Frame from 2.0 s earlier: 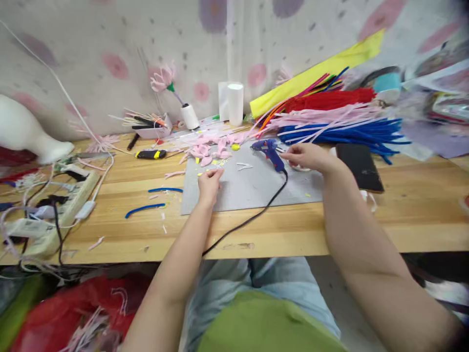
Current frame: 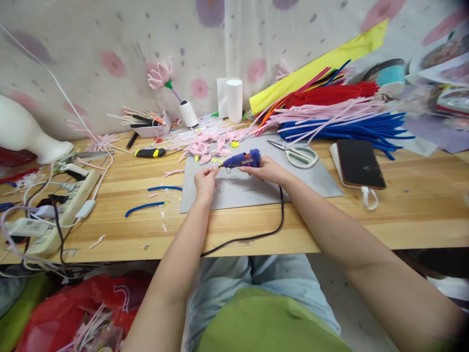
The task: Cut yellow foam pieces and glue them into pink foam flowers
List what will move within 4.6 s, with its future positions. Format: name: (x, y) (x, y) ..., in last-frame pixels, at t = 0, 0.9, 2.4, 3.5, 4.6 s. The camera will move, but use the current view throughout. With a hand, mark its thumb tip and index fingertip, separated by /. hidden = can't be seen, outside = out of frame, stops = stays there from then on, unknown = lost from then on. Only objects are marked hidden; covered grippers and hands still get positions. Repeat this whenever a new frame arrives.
blue hot glue gun: (245, 159) (246, 158) (272, 143) (269, 145) (269, 145)
left hand: (218, 167)/(219, 170) (218, 167)/(217, 169) (217, 165)/(213, 170) (230, 171)/(226, 175) (229, 165)/(230, 173)
right hand: (239, 169)/(246, 172) (239, 169)/(248, 172) (263, 148)/(269, 152) (234, 171)/(238, 162) (228, 168)/(236, 162)

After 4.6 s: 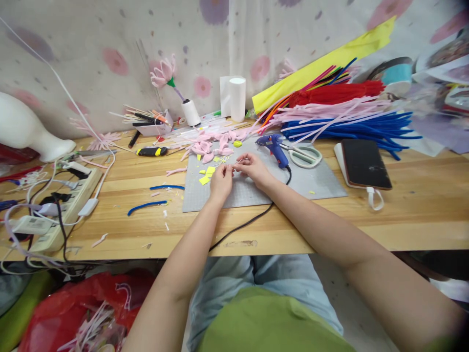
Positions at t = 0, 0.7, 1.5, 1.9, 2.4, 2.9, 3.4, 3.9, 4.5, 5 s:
white-handled scissors: (300, 153) (300, 153) (300, 153) (300, 153) (300, 153) (300, 153) (300, 153) (300, 153) (296, 152) (288, 145)
left hand: (232, 164)/(233, 172) (228, 167)/(229, 173) (226, 164)/(229, 176) (231, 166)/(230, 179) (231, 169)/(231, 176) (223, 160)/(228, 175) (235, 165)/(236, 165) (226, 165)/(227, 166) (226, 171)/(227, 171) (224, 170)/(225, 170)
right hand: (231, 167)/(239, 161) (229, 169)/(233, 163) (232, 168)/(234, 163) (235, 156)/(234, 163) (235, 166)/(235, 164) (238, 162)/(239, 159) (234, 165)/(238, 162) (254, 169)/(257, 168) (297, 155)/(303, 157) (272, 144)/(289, 136)

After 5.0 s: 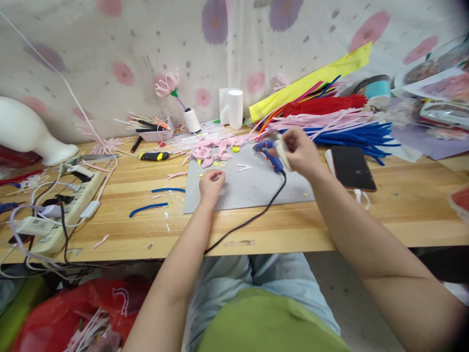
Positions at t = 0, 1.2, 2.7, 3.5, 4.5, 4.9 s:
white-handled scissors: (281, 150) (245, 179) (292, 166) stops
small yellow foam piece: (220, 174) (214, 177) (215, 177) (222, 166) (222, 161) hidden
left hand: (223, 174)/(224, 174) (220, 174)/(221, 173) (220, 175)/(221, 174) (221, 175)/(221, 171) (169, 170)/(174, 176) (174, 169)/(177, 173)
right hand: (268, 150)/(282, 143) (244, 182)/(250, 176) (288, 167)/(292, 163) (223, 168)/(225, 174) (225, 162)/(226, 167) (218, 156)/(225, 163)

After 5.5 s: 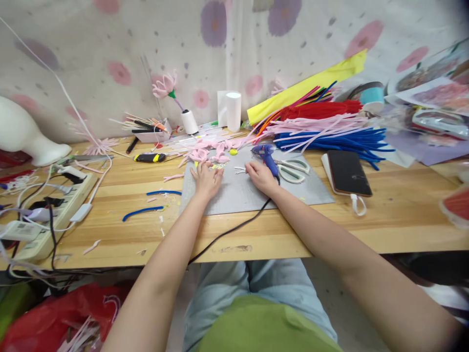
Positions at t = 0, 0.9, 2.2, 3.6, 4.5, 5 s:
left hand: (221, 170)/(221, 176) (189, 153)/(196, 146) (209, 162)/(208, 167) (203, 179)/(199, 168) (210, 185)/(207, 160) (208, 185)/(207, 160)
right hand: (245, 166)/(248, 175) (244, 168)/(246, 177) (249, 167)/(247, 167) (269, 172)/(274, 179) (264, 161)/(268, 156) (270, 163)/(280, 163)

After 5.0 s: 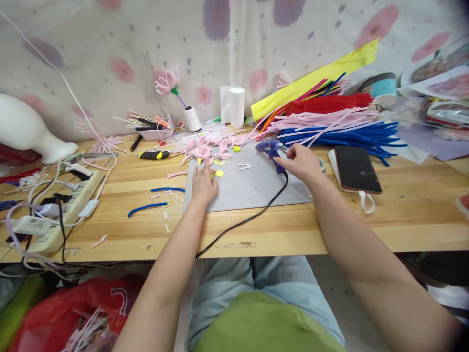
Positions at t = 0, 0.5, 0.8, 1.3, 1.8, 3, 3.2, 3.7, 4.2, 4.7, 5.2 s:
small yellow foam piece: (219, 173) (219, 173) (219, 173) (219, 173) (219, 173) (221, 174) (224, 176) (225, 174) (225, 175) (226, 179) (227, 179)
left hand: (211, 181)/(210, 157) (189, 176)/(181, 160) (193, 175)/(184, 164) (205, 176)/(201, 169) (205, 178)/(201, 167) (219, 176)/(215, 162) (222, 177)/(218, 160) (225, 176)/(214, 160) (223, 176)/(214, 162) (222, 182)/(218, 162) (225, 180)/(221, 163)
right hand: (274, 159)/(285, 159) (247, 175)/(245, 176) (240, 172)/(238, 173) (236, 172)/(233, 173) (235, 172)/(233, 173) (227, 175)/(225, 165) (228, 175)/(225, 167) (229, 174)/(227, 166) (229, 176)/(226, 169) (232, 179)/(227, 171) (233, 179)/(227, 170)

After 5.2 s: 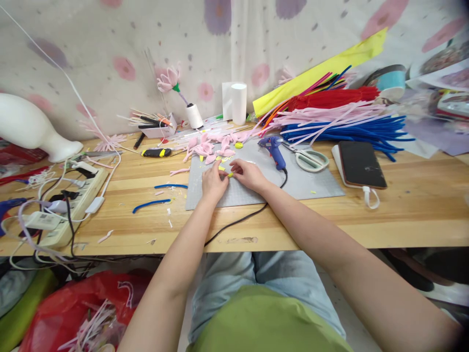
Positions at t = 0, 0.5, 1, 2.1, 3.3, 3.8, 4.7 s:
white-handled scissors: (306, 157) (306, 157) (306, 157) (301, 155) (239, 166) (229, 177) (228, 177)
small yellow foam piece: (229, 175) (228, 173) (225, 162) (204, 167) (205, 168) (201, 165) (201, 166)
left hand: (227, 177)/(223, 160) (226, 177)/(225, 159) (230, 164)/(227, 164) (207, 166)/(205, 167) (205, 167)/(206, 168) (198, 169)/(201, 166) (198, 169)/(201, 167)
right hand: (235, 175)/(229, 167) (233, 176)/(227, 169) (227, 167)/(232, 162) (300, 157)/(306, 161) (235, 169)/(236, 174) (226, 174)/(230, 190) (223, 171)/(230, 190)

